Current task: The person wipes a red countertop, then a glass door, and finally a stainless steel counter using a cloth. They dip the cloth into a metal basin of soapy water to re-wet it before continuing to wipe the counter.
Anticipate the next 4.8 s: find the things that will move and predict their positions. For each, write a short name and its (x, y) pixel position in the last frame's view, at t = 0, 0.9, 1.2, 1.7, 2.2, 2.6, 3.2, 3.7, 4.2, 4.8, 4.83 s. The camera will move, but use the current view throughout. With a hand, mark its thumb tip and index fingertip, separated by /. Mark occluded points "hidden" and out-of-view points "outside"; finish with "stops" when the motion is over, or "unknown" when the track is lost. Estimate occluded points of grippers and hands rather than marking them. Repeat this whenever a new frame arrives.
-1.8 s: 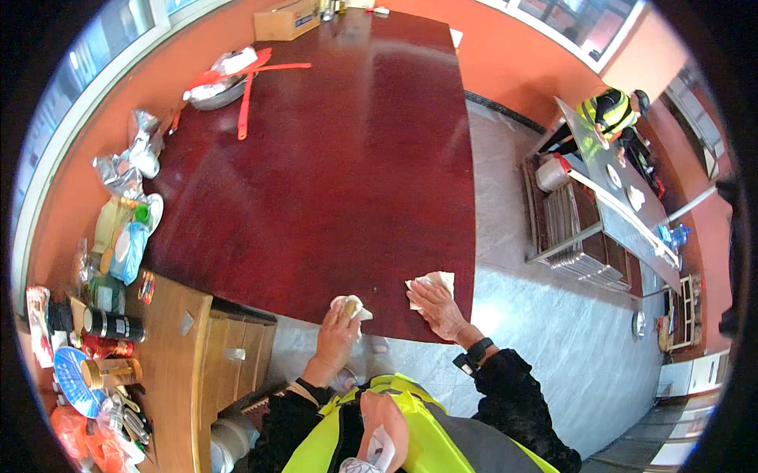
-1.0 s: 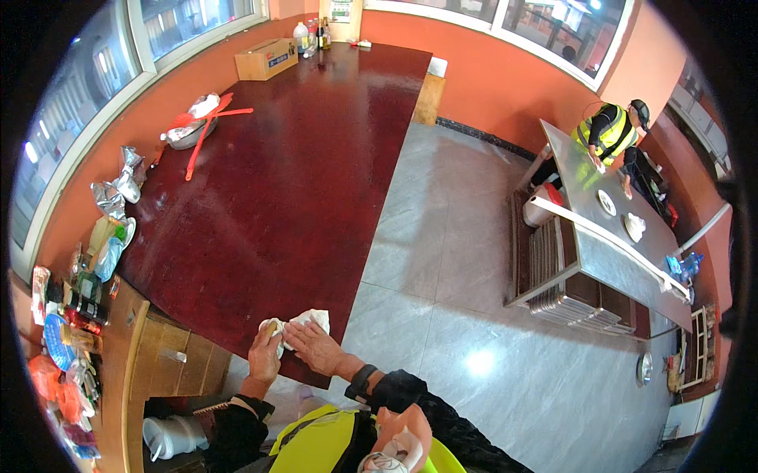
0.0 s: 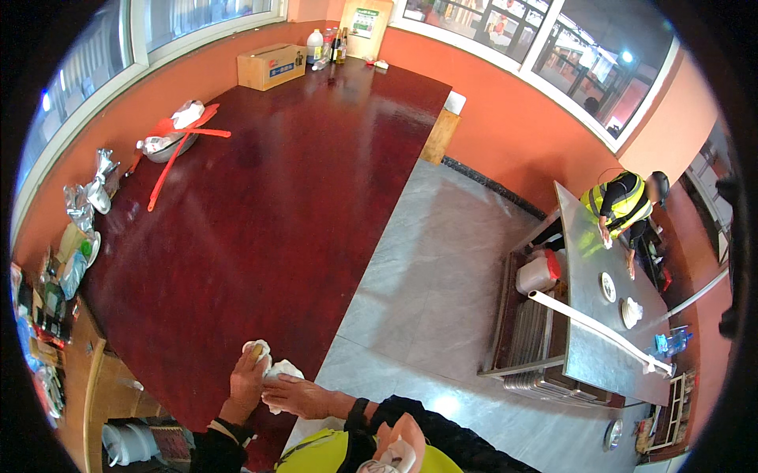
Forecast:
white wiping cloth: (283, 376) (335, 289) (350, 259) (367, 218) (372, 201) (384, 181) (401, 139) (400, 134) (420, 121) (425, 111) (425, 110)
crumpled yellow-stained tissue: (257, 352) (305, 279) (321, 251) (343, 215) (350, 198) (365, 181) (388, 153) (392, 149) (406, 137) (419, 120) (419, 119)
left hand: (263, 368)/(264, 358) (310, 291)/(312, 282) (324, 265)/(328, 255) (346, 228)/(349, 219) (355, 206)/(357, 197) (368, 190)/(371, 181) (390, 160)/(393, 152) (395, 154)/(396, 148) (408, 141)/(408, 136) (420, 124)/(422, 120) (420, 123)/(422, 119)
right hand: (286, 409)/(263, 397) (334, 314)/(320, 309) (348, 279)/(337, 274) (366, 231)/(357, 228) (382, 209)/(372, 203) (391, 185)/(384, 180) (406, 141)/(401, 139) (410, 143)/(403, 135) (428, 127)/(424, 124) (433, 117)/(428, 112) (433, 117)/(428, 112)

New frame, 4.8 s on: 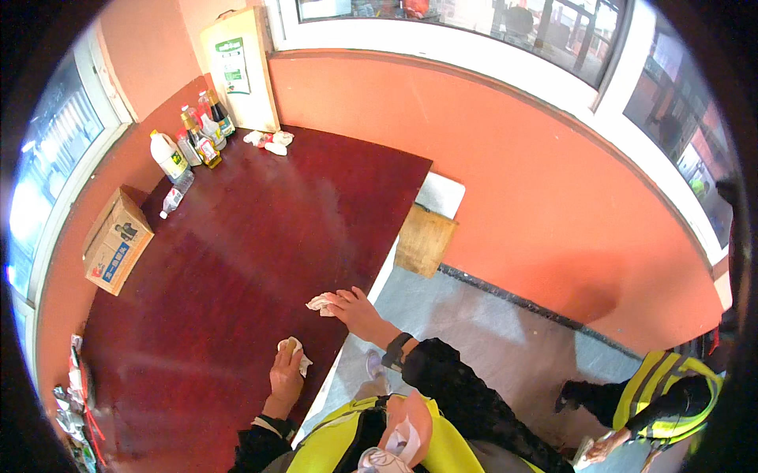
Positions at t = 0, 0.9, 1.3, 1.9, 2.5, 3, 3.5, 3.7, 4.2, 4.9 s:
white wiping cloth: (321, 304) (391, 185) (377, 165) (286, 218) (321, 260) (320, 246) (283, 210) (279, 209) (223, 222) (213, 237)
crumpled yellow-stained tissue: (294, 352) (312, 317) (311, 318) (309, 312) stops
left hand: (297, 363)/(301, 352) (316, 332)/(318, 319) (319, 329)/(318, 316) (320, 322)/(316, 306) (319, 315)/(315, 302) (324, 315)/(316, 302) (330, 319)/(319, 303) (333, 317)/(322, 306) (335, 312)/(322, 306) (334, 305)/(321, 300)
right hand: (343, 314)/(329, 306) (400, 196)/(394, 187) (374, 177)/(374, 162) (290, 224)/(285, 222) (321, 248)/(316, 247) (335, 262)/(317, 251) (288, 222)/(274, 214) (282, 217)/(272, 210) (223, 231)/(219, 231) (204, 232)/(203, 245)

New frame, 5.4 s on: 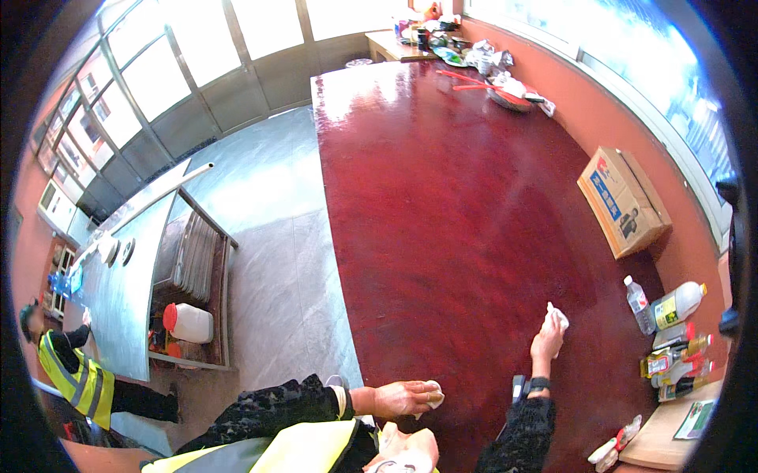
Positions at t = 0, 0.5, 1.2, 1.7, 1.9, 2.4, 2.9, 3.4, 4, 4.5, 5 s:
white wiping cloth: (557, 318) (510, 364) (424, 334) (384, 250) (381, 241) (376, 211) (364, 161) (360, 142) (358, 130) (340, 106) (336, 93)
crumpled yellow-stained tissue: (431, 396) (416, 385) (379, 316) (360, 247) (356, 236) (347, 203) (344, 167) (342, 141) (342, 133) (329, 111) (325, 98)
left hand: (417, 415)/(430, 406) (400, 401)/(414, 396) (366, 333)/(375, 328) (349, 263)/(360, 258) (345, 252)/(356, 246) (335, 214)/(344, 211) (332, 178)/(340, 176) (334, 150)/(342, 146) (335, 139)/(343, 136) (323, 117)/(328, 115) (321, 103)/(326, 100)
right hand: (549, 323)/(551, 306) (496, 371)/(504, 357) (409, 342)/(417, 330) (369, 255)/(372, 247) (367, 245)/(371, 238) (365, 212)/(371, 207) (355, 164)/(358, 161) (351, 146)/(352, 143) (349, 133)/(351, 131) (334, 108)/(336, 107) (330, 96)/(330, 95)

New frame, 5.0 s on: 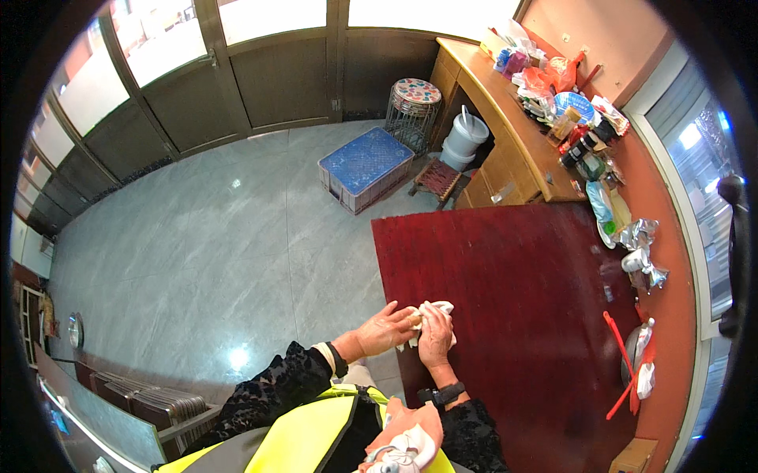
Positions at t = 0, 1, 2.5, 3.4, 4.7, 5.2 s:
white wiping cloth: (438, 315) (406, 222) (450, 222) hidden (462, 332) (567, 244)
crumpled yellow-stained tissue: (411, 322) (385, 229) (309, 178) (339, 153) (379, 142) (385, 142)
left hand: (403, 342)/(414, 333) (379, 248)/(388, 242) (307, 178)/(313, 180) (338, 153)/(343, 156) (377, 141)/(382, 146) (382, 141)/(388, 145)
right hand: (424, 319)/(422, 309) (396, 221)/(395, 214) (444, 230)/(444, 219) (532, 201)/(551, 195) (472, 336)/(471, 346) (586, 245)/(581, 251)

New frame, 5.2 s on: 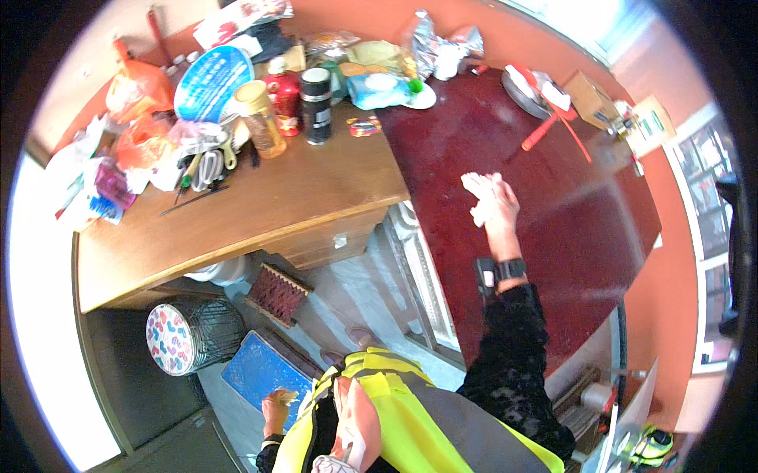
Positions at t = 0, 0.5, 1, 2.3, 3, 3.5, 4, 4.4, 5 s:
white wiping cloth: (480, 195) (388, 162) (307, 185) (169, 261) (285, 389) (269, 429) (251, 468) outside hidden
crumpled yellow-stained tissue: (285, 396) (291, 414) (296, 431) (381, 420) (415, 449) (419, 451) outside outside outside
left hand: (285, 400)/(289, 393) (310, 448)/(309, 443) (297, 434)/(296, 429) (384, 422)/(379, 421) (419, 448)/(415, 449) (418, 451)/(418, 450) outside outside outside
right hand: (497, 177)/(487, 175) (386, 184)/(379, 168) (323, 182)/(307, 181) (176, 258)/(168, 262) (282, 389)/(282, 388) (257, 433)/(260, 432) (245, 472)/(247, 472) outside unknown

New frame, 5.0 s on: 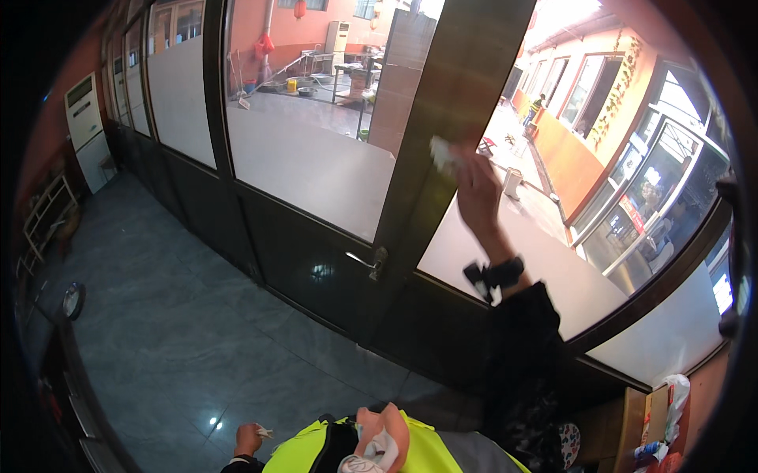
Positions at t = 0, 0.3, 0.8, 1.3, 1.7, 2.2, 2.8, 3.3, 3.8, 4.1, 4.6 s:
white wiping cloth: (443, 155) (442, 98) (396, 254) (423, 192) (477, 48) (418, 155) (391, 194) (340, 238) (270, 207) (237, 200) (235, 173)
crumpled yellow-stained tissue: (263, 432) (267, 434) (275, 438) (280, 444) (276, 440) hidden hidden hidden (214, 388) (198, 340) (184, 257)
left hand: (264, 433)/(262, 430) (270, 449)/(268, 449) (277, 437)/(276, 439) (282, 445)/(280, 443) (281, 440)/(279, 440) (265, 442)/(264, 443) (263, 452)/(263, 452) (237, 428)/(236, 428) (214, 387)/(215, 389) (222, 310)/(226, 310) (180, 257)/(185, 256)
right hand: (462, 168)/(454, 152) (443, 116)/(432, 102) (404, 271)/(397, 265) (461, 192)/(445, 182) (492, 71)/(478, 55) (430, 171)/(415, 163) (398, 207)/(387, 198) (335, 248)/(333, 247) (266, 219)/(263, 218) (246, 209)/(245, 207) (247, 174)/(240, 170)

